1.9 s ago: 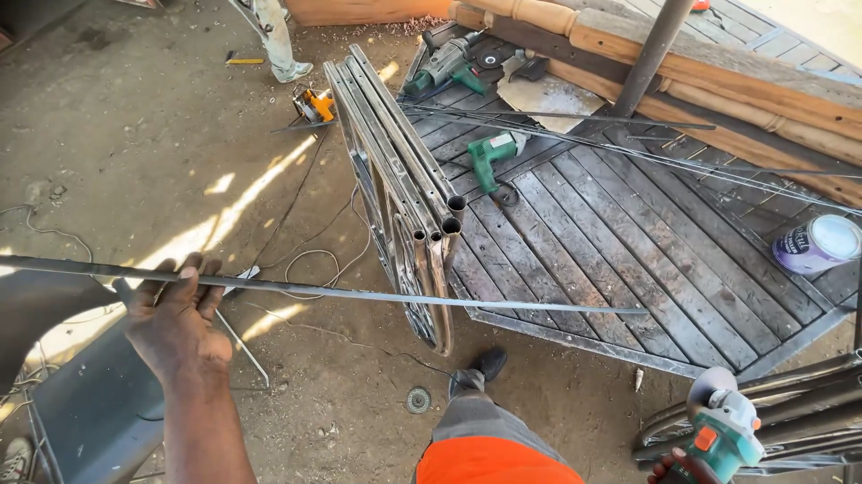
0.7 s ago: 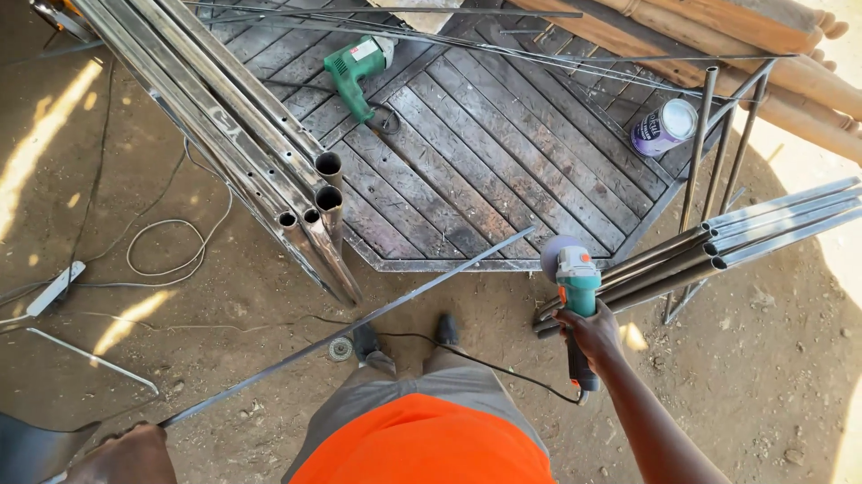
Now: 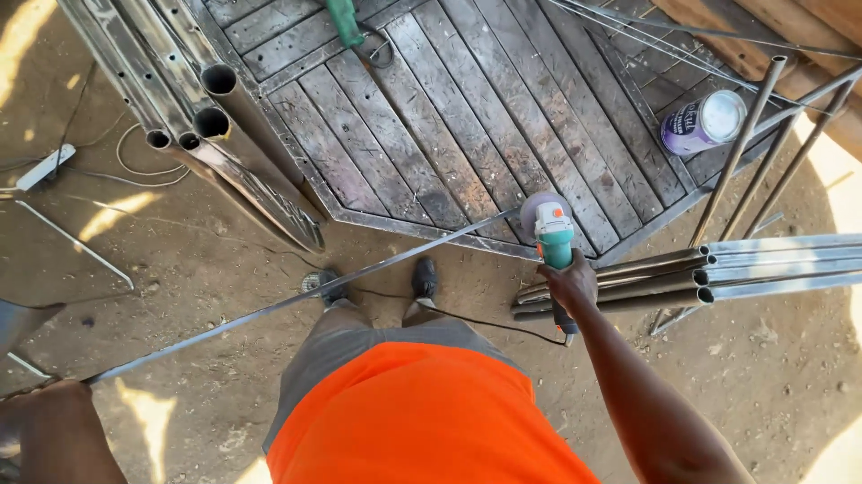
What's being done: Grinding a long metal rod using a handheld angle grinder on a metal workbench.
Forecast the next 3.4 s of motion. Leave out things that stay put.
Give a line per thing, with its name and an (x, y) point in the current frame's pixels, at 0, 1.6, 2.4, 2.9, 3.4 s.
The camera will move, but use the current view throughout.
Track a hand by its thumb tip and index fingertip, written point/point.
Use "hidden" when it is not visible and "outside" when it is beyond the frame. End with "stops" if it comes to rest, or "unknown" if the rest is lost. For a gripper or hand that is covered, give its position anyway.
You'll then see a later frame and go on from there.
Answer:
teal and grey angle grinder: (555, 249) (425, 266) (540, 230) (439, 262) (542, 226)
left hand: (15, 393)/(18, 396) (95, 372)/(50, 393) (16, 428)/(38, 418) (21, 439)/(35, 430) (37, 453)/(53, 440)
right hand: (537, 267)/(560, 260) (434, 297)/(445, 273) (527, 254)/(551, 243) (451, 294)/(460, 259) (532, 254)/(556, 239)

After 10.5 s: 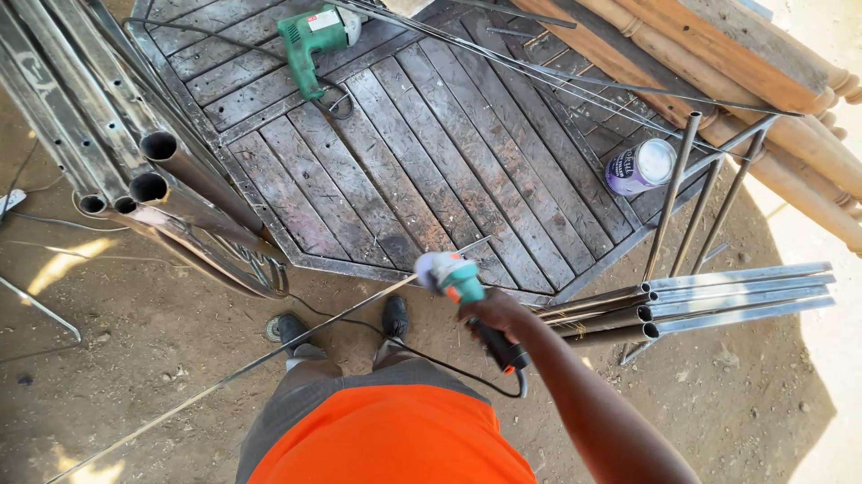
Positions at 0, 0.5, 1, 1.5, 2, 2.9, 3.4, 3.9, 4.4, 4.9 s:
long flat metal rod: hidden hidden (184, 400) (165, 425) (139, 427) (138, 410) (149, 399) (146, 407) (159, 406) (153, 413)
teal and grey angle grinder: (466, 292) (475, 281) (371, 332) (360, 345) (358, 355) (343, 354) (316, 373) (302, 373) (332, 354) (332, 357)
right hand: (459, 321)/(467, 317) (464, 312)/(483, 293) (384, 367)/(398, 333) (361, 389)/(382, 351) (355, 402)/(381, 362) (347, 399)/(364, 362) (321, 420)/(345, 376) (309, 419)/(328, 375) (333, 400)/(356, 363) (333, 407)/(357, 369)

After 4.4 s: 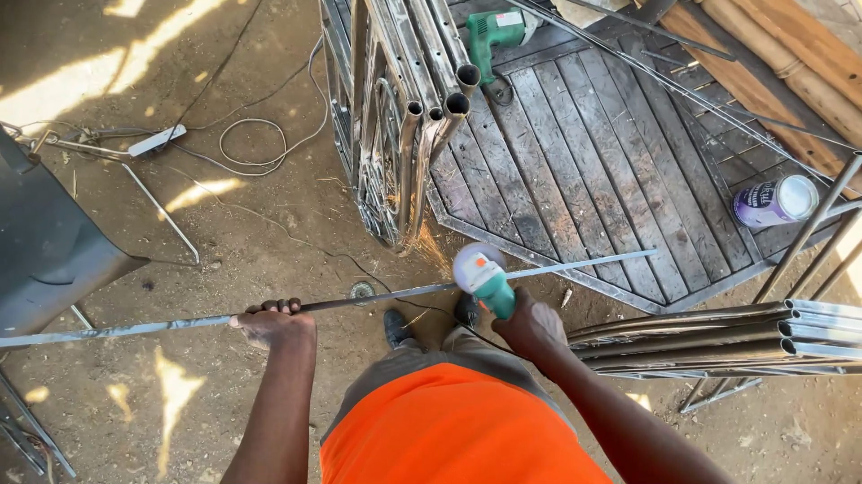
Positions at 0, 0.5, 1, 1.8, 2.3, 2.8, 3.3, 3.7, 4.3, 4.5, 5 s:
long flat metal rod: (327, 304) (329, 305) (330, 293) (344, 287) (366, 296) (378, 295) (371, 290) (363, 290) (354, 297) stops
teal and grey angle grinder: (492, 288) (493, 289) (491, 291) (502, 295) (586, 272) (579, 271) (585, 266) (508, 279) (494, 290) (480, 291) (501, 292)
left hand: (251, 317)/(259, 315) (245, 317)/(261, 313) (253, 299)/(263, 299) (254, 303)/(262, 303) (248, 330)/(269, 324) (257, 323)/(277, 322) (260, 309)/(272, 311) (261, 308)/(272, 309) (266, 313)/(278, 312) stops
right hand: (491, 325)/(508, 302) (493, 329)/(510, 305) (488, 332)/(509, 308) (501, 333)/(521, 309) (584, 306)/(607, 281) (580, 303)/(594, 283) (580, 303)/(591, 290) (518, 317)/(526, 289) (506, 332)/(514, 298) (491, 333)/(498, 299) (505, 335)/(517, 302)

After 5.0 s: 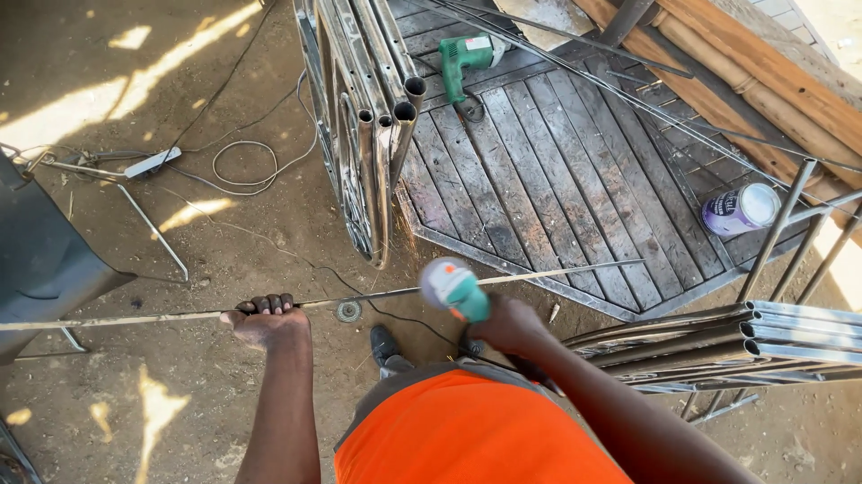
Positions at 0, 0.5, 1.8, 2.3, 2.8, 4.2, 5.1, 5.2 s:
long flat metal rod: (319, 304) (328, 304) (342, 310) (364, 297) (367, 286) (322, 294) (324, 283) (325, 281)
teal and grey angle grinder: (463, 294) (525, 290) (628, 279) (621, 280) (578, 297) (463, 304) (435, 298) (449, 297)
left hand: (236, 318)/(249, 314) (237, 313)/(247, 317) (230, 324)/(246, 325) (215, 304)/(237, 308) (216, 272)/(237, 285) (234, 301)/(253, 296) (243, 284)/(264, 280) (241, 283)/(263, 280)
right hand: (466, 335)/(481, 304) (521, 328)/(532, 315) (611, 307)/(627, 304) (606, 306)/(618, 306) (573, 330)/(581, 322) (468, 339)/(480, 309) (451, 337)/(457, 303) (460, 337)/(470, 306)

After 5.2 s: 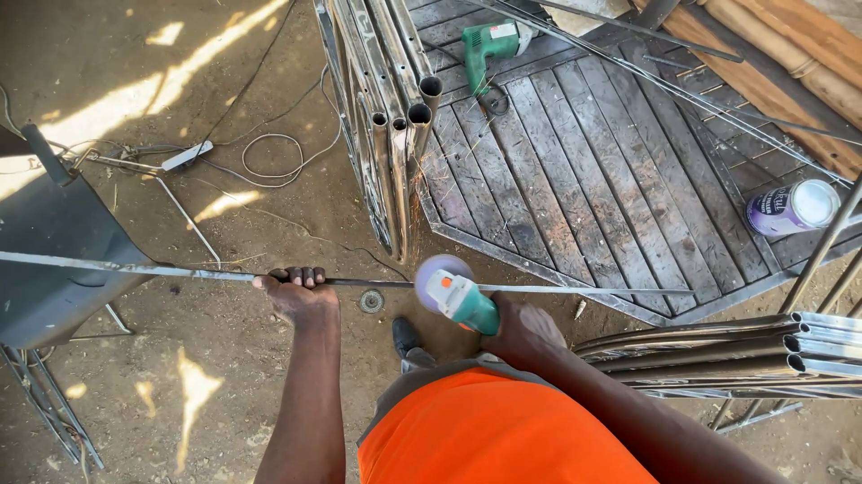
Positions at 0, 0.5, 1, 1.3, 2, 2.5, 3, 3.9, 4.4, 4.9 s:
long flat metal rod: (345, 281) (346, 279) (348, 283) (361, 283) (376, 283) (403, 278) (402, 289) (354, 294) (349, 289) (345, 299)
teal and grey angle grinder: (467, 301) (462, 297) (547, 292) (464, 297) (615, 299) (608, 286) (641, 280) (494, 305) (500, 307) (480, 306)
left hand: (264, 283)/(285, 280) (259, 282)/(277, 277) (253, 291)/(269, 286) (258, 286)/(268, 282) (253, 296)/(267, 294) (239, 300)/(269, 295) (235, 312)/(267, 306) (248, 310)/(263, 300) (254, 302)/(271, 290) (255, 311)/(277, 296)
right hand: (478, 343)/(489, 311) (480, 336)/(487, 299) (545, 335)/(562, 304) (480, 336)/(490, 305) (600, 329)/(622, 321) (601, 318)/(622, 305) (626, 302)/(649, 296) (504, 347)/(515, 316) (511, 346)/(523, 314) (480, 348)/(499, 313)

